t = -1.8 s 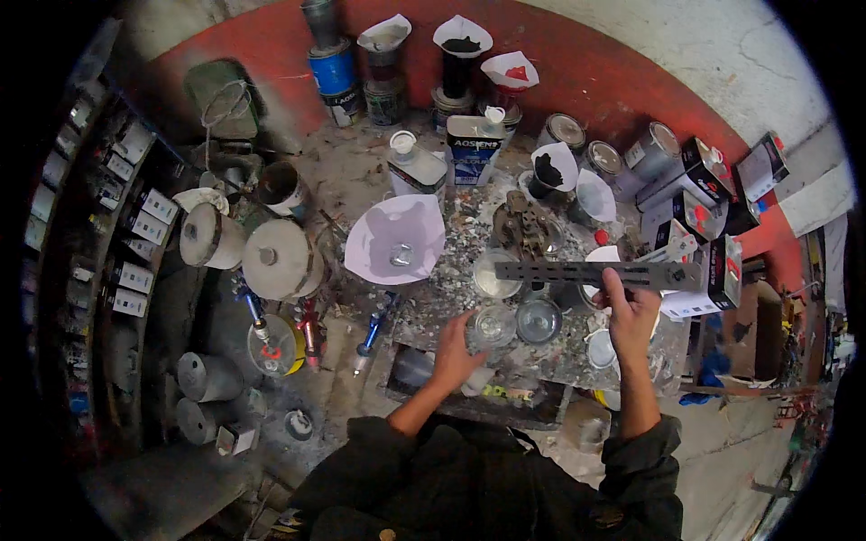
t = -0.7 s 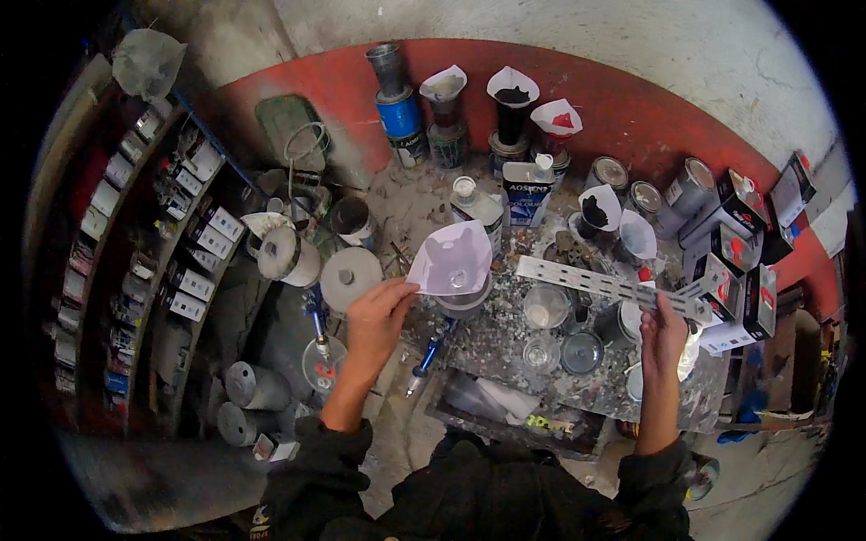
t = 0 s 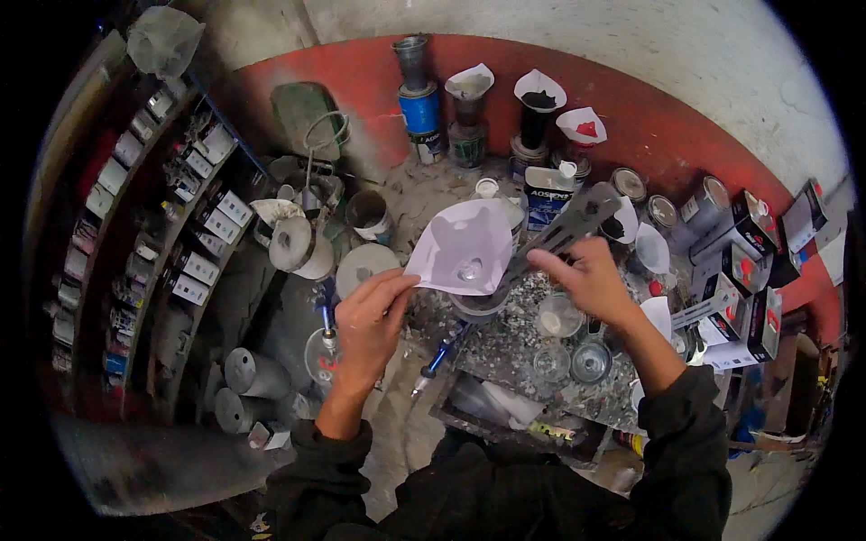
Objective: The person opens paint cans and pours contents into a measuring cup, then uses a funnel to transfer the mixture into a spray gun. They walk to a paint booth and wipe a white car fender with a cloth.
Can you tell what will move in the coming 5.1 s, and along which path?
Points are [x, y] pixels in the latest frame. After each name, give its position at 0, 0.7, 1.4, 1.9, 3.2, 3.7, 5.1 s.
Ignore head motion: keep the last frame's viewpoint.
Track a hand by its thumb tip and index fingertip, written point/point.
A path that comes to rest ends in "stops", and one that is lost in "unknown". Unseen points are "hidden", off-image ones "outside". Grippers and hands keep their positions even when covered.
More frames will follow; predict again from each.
slotted metal mixing stick: [558, 238] [561, 222] [560, 228] [564, 221] [564, 224] [566, 214] [604, 243]
right hand: [534, 260]/[545, 262] [537, 248]/[544, 246] [530, 255]/[545, 260] [535, 248]/[540, 251] [536, 248]/[530, 237] [540, 239]/[536, 228] [591, 255]/[579, 230]

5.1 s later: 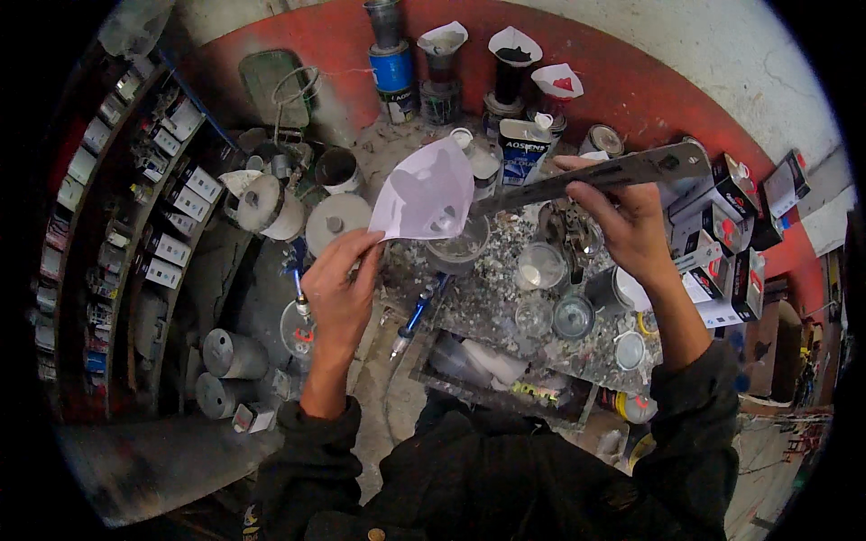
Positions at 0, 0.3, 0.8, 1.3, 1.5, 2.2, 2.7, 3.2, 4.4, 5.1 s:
pale purple paper paint strainer: [425, 193] [429, 195] [443, 200] [553, 307] [545, 313] [518, 328] [637, 364] [682, 362] [689, 362] [689, 362]
slotted metal mixing stick: [589, 179] [594, 183] [599, 211] [640, 300] [619, 308] [591, 305] [697, 342] [716, 322] [723, 320] [725, 325]
left hand: [375, 247]/[373, 233] [377, 247]/[375, 234] [388, 251]/[387, 240] [493, 339]/[503, 327] [496, 344]/[507, 332] [506, 339]/[500, 320] [606, 376]/[613, 353] [660, 375]/[661, 347] [555, 396]/[556, 366] [435, 370]/[429, 374]
right hand: [576, 191]/[562, 165] [598, 190]/[588, 173] [635, 210]/[624, 206] [643, 302]/[641, 291] [612, 313]/[613, 301] [583, 317]/[588, 310] [698, 346]/[693, 359] [719, 329]/[714, 338] [719, 337]/[718, 337] [552, 340]/[591, 311]

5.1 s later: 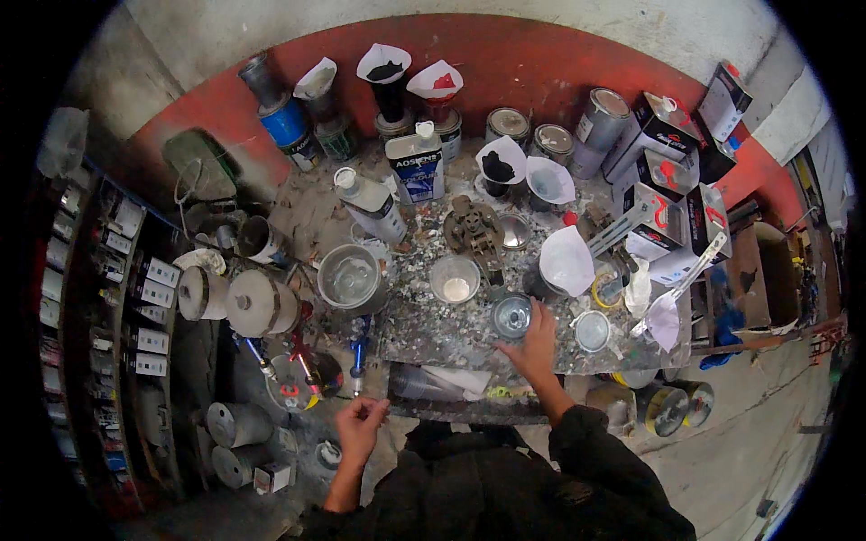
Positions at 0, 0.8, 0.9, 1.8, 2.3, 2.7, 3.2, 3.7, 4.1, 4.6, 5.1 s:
round grey spray cup lid: [513, 316] [491, 315] [469, 295] [341, 287] [339, 281] [337, 282] [343, 281] [323, 285] [296, 344] [311, 342] [369, 346]
blue spray gun with grey cup: [359, 319] [359, 319] [359, 319] [382, 312] [383, 311] [392, 309] [361, 317] [345, 317] [344, 366] [354, 368] [401, 376]
crumpled white cloth: [637, 288] [637, 288] [637, 288] [637, 288] [637, 288] [637, 288] [637, 288] [637, 288] [637, 288] [636, 272] [598, 362]
left hand: [384, 403]/[381, 407] [382, 382]/[379, 382] [375, 377]/[371, 376] [382, 342]/[370, 323] [383, 342]/[372, 322] [390, 332]/[377, 320] [376, 327]/[361, 317] [360, 339]/[341, 333] [365, 378]/[353, 370] [379, 386]/[368, 378] [408, 406]/[398, 393]
right hand: [502, 343]/[535, 304] [494, 351]/[520, 276] [481, 335]/[498, 252] [387, 298]/[320, 269] [387, 280]/[328, 291] [366, 315]/[325, 251] [338, 314]/[332, 247] [607, 318]/[611, 311] [606, 309]/[614, 298] [618, 302]/[629, 294] [603, 388]/[617, 376]

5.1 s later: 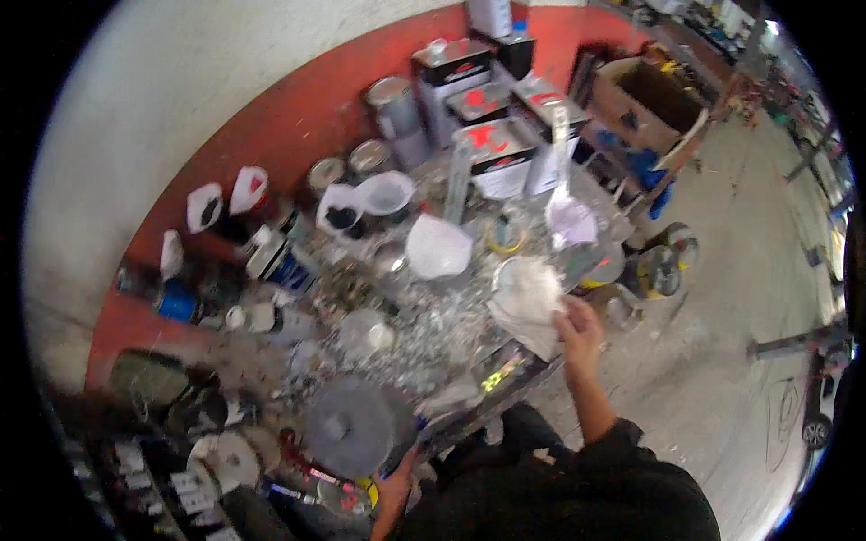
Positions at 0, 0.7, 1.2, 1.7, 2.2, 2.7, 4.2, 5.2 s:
round grey spray cup lid: [346, 427] [584, 306] [664, 267] [666, 297] [690, 299] [683, 277] [652, 328] [714, 310]
blue spray gun with grey cup: [388, 433] [582, 357] [643, 318] [645, 362] [669, 363] [649, 320] [610, 357] [711, 349]
crumpled white cloth: [529, 303] [746, 352] [776, 355] [770, 367] [768, 362] [770, 370] [673, 375] [738, 266]
left hand: [413, 451]/[401, 446] [595, 402]/[589, 375] [636, 377]/[624, 355] [633, 391]/[623, 374] [660, 400]/[647, 388] [637, 361]/[630, 359] [603, 390]/[588, 377] [710, 375]/[709, 356]
right hand: [554, 319]/[560, 298] [716, 384]/[728, 336] [750, 355]/[775, 339] [772, 329]/[759, 323] [774, 348]/[753, 326] [737, 360]/[769, 357] [661, 336]/[655, 329] [735, 366]/[749, 342]

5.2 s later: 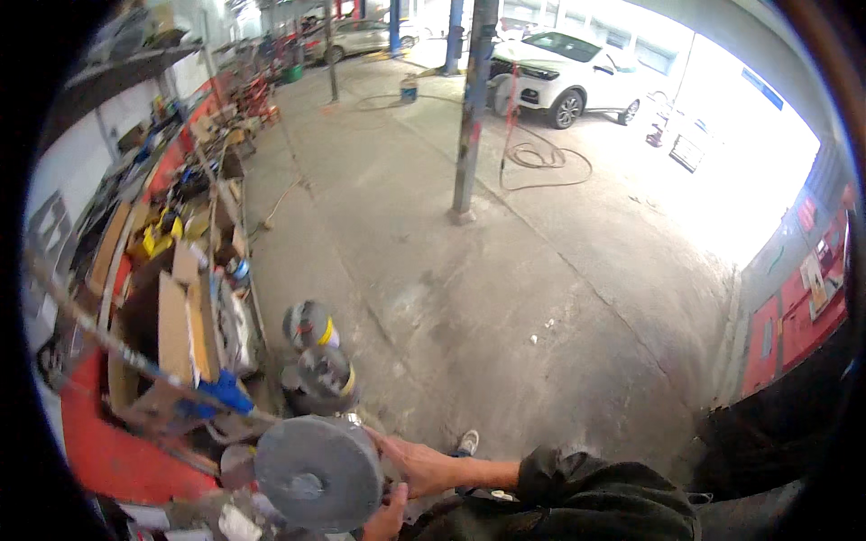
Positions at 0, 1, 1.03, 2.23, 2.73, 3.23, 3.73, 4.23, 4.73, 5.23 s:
round grey spray cup lid: [317, 473] [531, 170] [523, 164] [370, 91] [403, 79] [456, 63] [487, 68] [533, 70] [568, 73] [610, 86]
blue spray gun with grey cup: [365, 480] [501, 181] [495, 175] [364, 97] [389, 83] [441, 71] [480, 73] [525, 76] [559, 79] [601, 90]
left hand: [399, 489]/[376, 478] [464, 180]/[460, 184] [464, 175]/[459, 179] [366, 96]/[366, 97] [389, 82]/[388, 82] [423, 68]/[428, 66] [459, 69]/[461, 69] [496, 71]/[494, 74] [539, 76]/[537, 78] [573, 89]/[574, 90]
right hand: [383, 492]/[363, 438] [495, 189]/[498, 195] [488, 183]/[491, 189] [386, 92]/[386, 93] [391, 85]/[392, 84] [428, 76]/[429, 75] [475, 74]/[473, 75] [518, 78]/[517, 79] [554, 80]/[554, 81] [595, 91]/[595, 92]

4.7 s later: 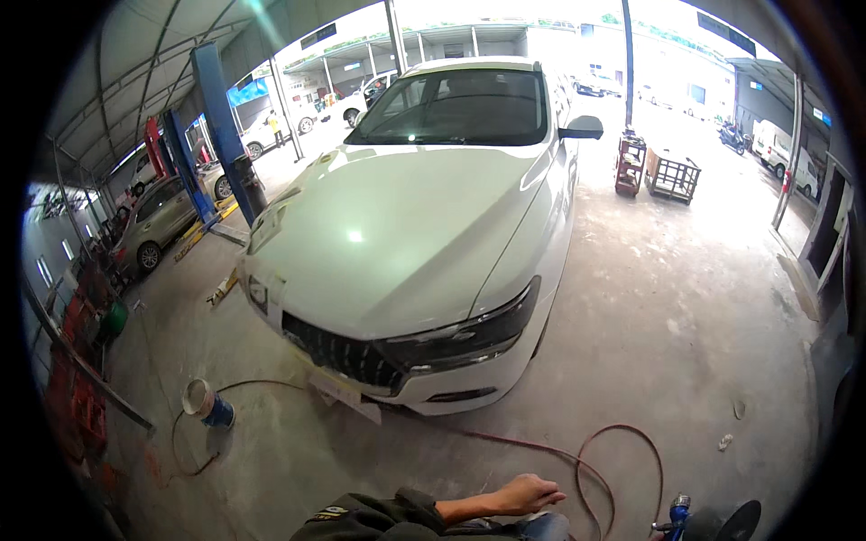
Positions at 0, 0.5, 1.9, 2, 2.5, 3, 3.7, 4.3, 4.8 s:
round grey spray cup lid: [739, 523] [791, 345] [782, 213] [780, 209] [781, 207] [776, 189] [773, 191] [768, 176] [773, 177]
blue spray gun with grey cup: [685, 523] [755, 355] [769, 215] [767, 211] [770, 208] [768, 190] [767, 191] [762, 177] [768, 178]
left hand: [561, 496]/[548, 498] [652, 360]/[653, 354] [673, 266]/[673, 268] [675, 261]/[675, 263] [716, 200]/[715, 202] [713, 217]/[713, 218] [730, 183]/[730, 184] [734, 193]/[734, 194] [736, 173]/[736, 173]
right hand: [657, 526]/[653, 527] [741, 370]/[739, 369] [764, 217]/[764, 220] [762, 212]/[763, 215] [767, 208]/[766, 210] [765, 190]/[765, 191] [765, 191]/[766, 191] [761, 178]/[762, 179] [766, 178]/[767, 178]

